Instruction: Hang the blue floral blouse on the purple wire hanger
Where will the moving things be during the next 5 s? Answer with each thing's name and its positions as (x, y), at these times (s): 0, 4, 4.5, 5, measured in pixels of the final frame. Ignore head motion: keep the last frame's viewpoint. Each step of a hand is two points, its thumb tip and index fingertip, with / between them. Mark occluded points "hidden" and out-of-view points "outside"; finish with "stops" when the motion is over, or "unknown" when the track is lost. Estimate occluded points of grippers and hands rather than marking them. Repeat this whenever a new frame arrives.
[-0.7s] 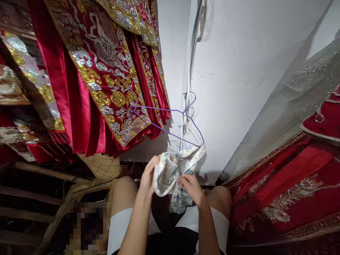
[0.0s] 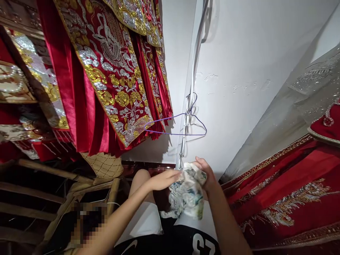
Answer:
blue floral blouse: (187, 190) (175, 160) (178, 158) (169, 161)

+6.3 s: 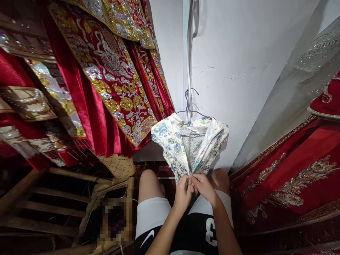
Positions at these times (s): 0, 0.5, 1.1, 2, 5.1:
blue floral blouse: (187, 150) (193, 155) (192, 151) (191, 147) (194, 183)
left hand: (190, 182)/(191, 186) (196, 183)/(195, 187) (199, 191)/(201, 193) (195, 157)/(194, 153) (193, 159)/(200, 160)
right hand: (188, 176)/(190, 185) (193, 151)/(193, 160) (193, 121)/(191, 127) (194, 134)/(193, 136) (193, 178)/(193, 178)

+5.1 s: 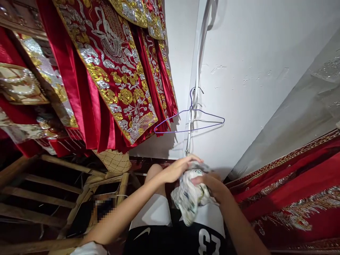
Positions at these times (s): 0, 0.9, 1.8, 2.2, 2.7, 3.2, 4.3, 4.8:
blue floral blouse: (191, 191) (192, 180) (186, 159) (187, 158) (185, 157) (183, 157) (181, 160) (188, 159)
left hand: (192, 165)/(200, 167) (183, 170)/(179, 171) (167, 129)/(172, 126) (168, 125)/(171, 126) unknown
right hand: (190, 186)/(191, 186) (205, 151)/(201, 142) (207, 140)/(210, 146) (227, 137)/(229, 121) unknown

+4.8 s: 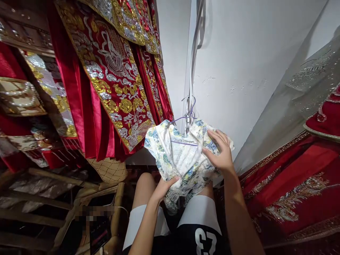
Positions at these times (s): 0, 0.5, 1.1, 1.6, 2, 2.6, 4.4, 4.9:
blue floral blouse: (186, 161) (182, 158) (182, 158) (187, 154) (185, 157) (186, 160) (189, 189) (199, 180)
left hand: (179, 176)/(176, 166) (183, 181)/(179, 172) (173, 178)/(162, 171) (182, 183)/(185, 184) (184, 186)/(185, 189) (190, 133)/(192, 133) (186, 167)/(192, 162) (181, 185)/(171, 182)
right hand: (204, 149)/(206, 133) (186, 174)/(188, 184) (186, 177)/(191, 186) (185, 175)/(184, 184) (194, 129)/(193, 136) (193, 132)/(192, 139) unknown

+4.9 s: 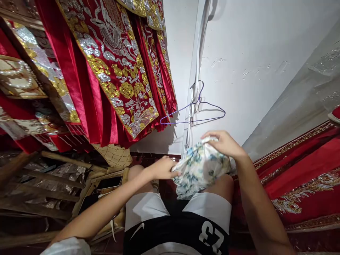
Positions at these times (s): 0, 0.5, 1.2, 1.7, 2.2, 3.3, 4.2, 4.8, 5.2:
blue floral blouse: (201, 169) (182, 156) (185, 157) (200, 148) (193, 150) hidden (178, 148) (177, 148) (185, 144)
left hand: (183, 173)/(173, 170) (160, 144)/(156, 142) (169, 119)/(178, 113) (167, 110)/(164, 112) (158, 122)/(153, 131) unknown
right hand: (203, 147)/(200, 149) (206, 133)/(202, 133) (215, 137)/(213, 127) (237, 121)/(228, 123) (240, 130)/(233, 130) (172, 214)/(190, 151) (185, 164)/(185, 164) (188, 162)/(190, 171) (184, 167)/(184, 175)

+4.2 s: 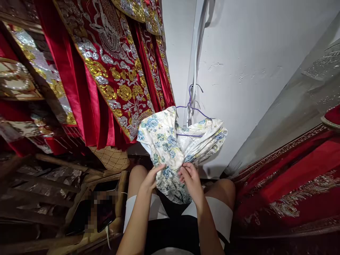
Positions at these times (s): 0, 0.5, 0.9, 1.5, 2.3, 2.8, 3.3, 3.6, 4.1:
blue floral blouse: (176, 150) (176, 151) (184, 147) (194, 148) (175, 145) (185, 154) (198, 182) (194, 178) (195, 172)
right hand: (182, 167)/(183, 167) (186, 165)/(188, 174) (182, 170)/(182, 179) (189, 119)/(186, 124) (183, 152)/(183, 159) (185, 167)/(187, 175) (207, 162)/(198, 163) (200, 158)/(192, 164) (194, 160)/(195, 160)

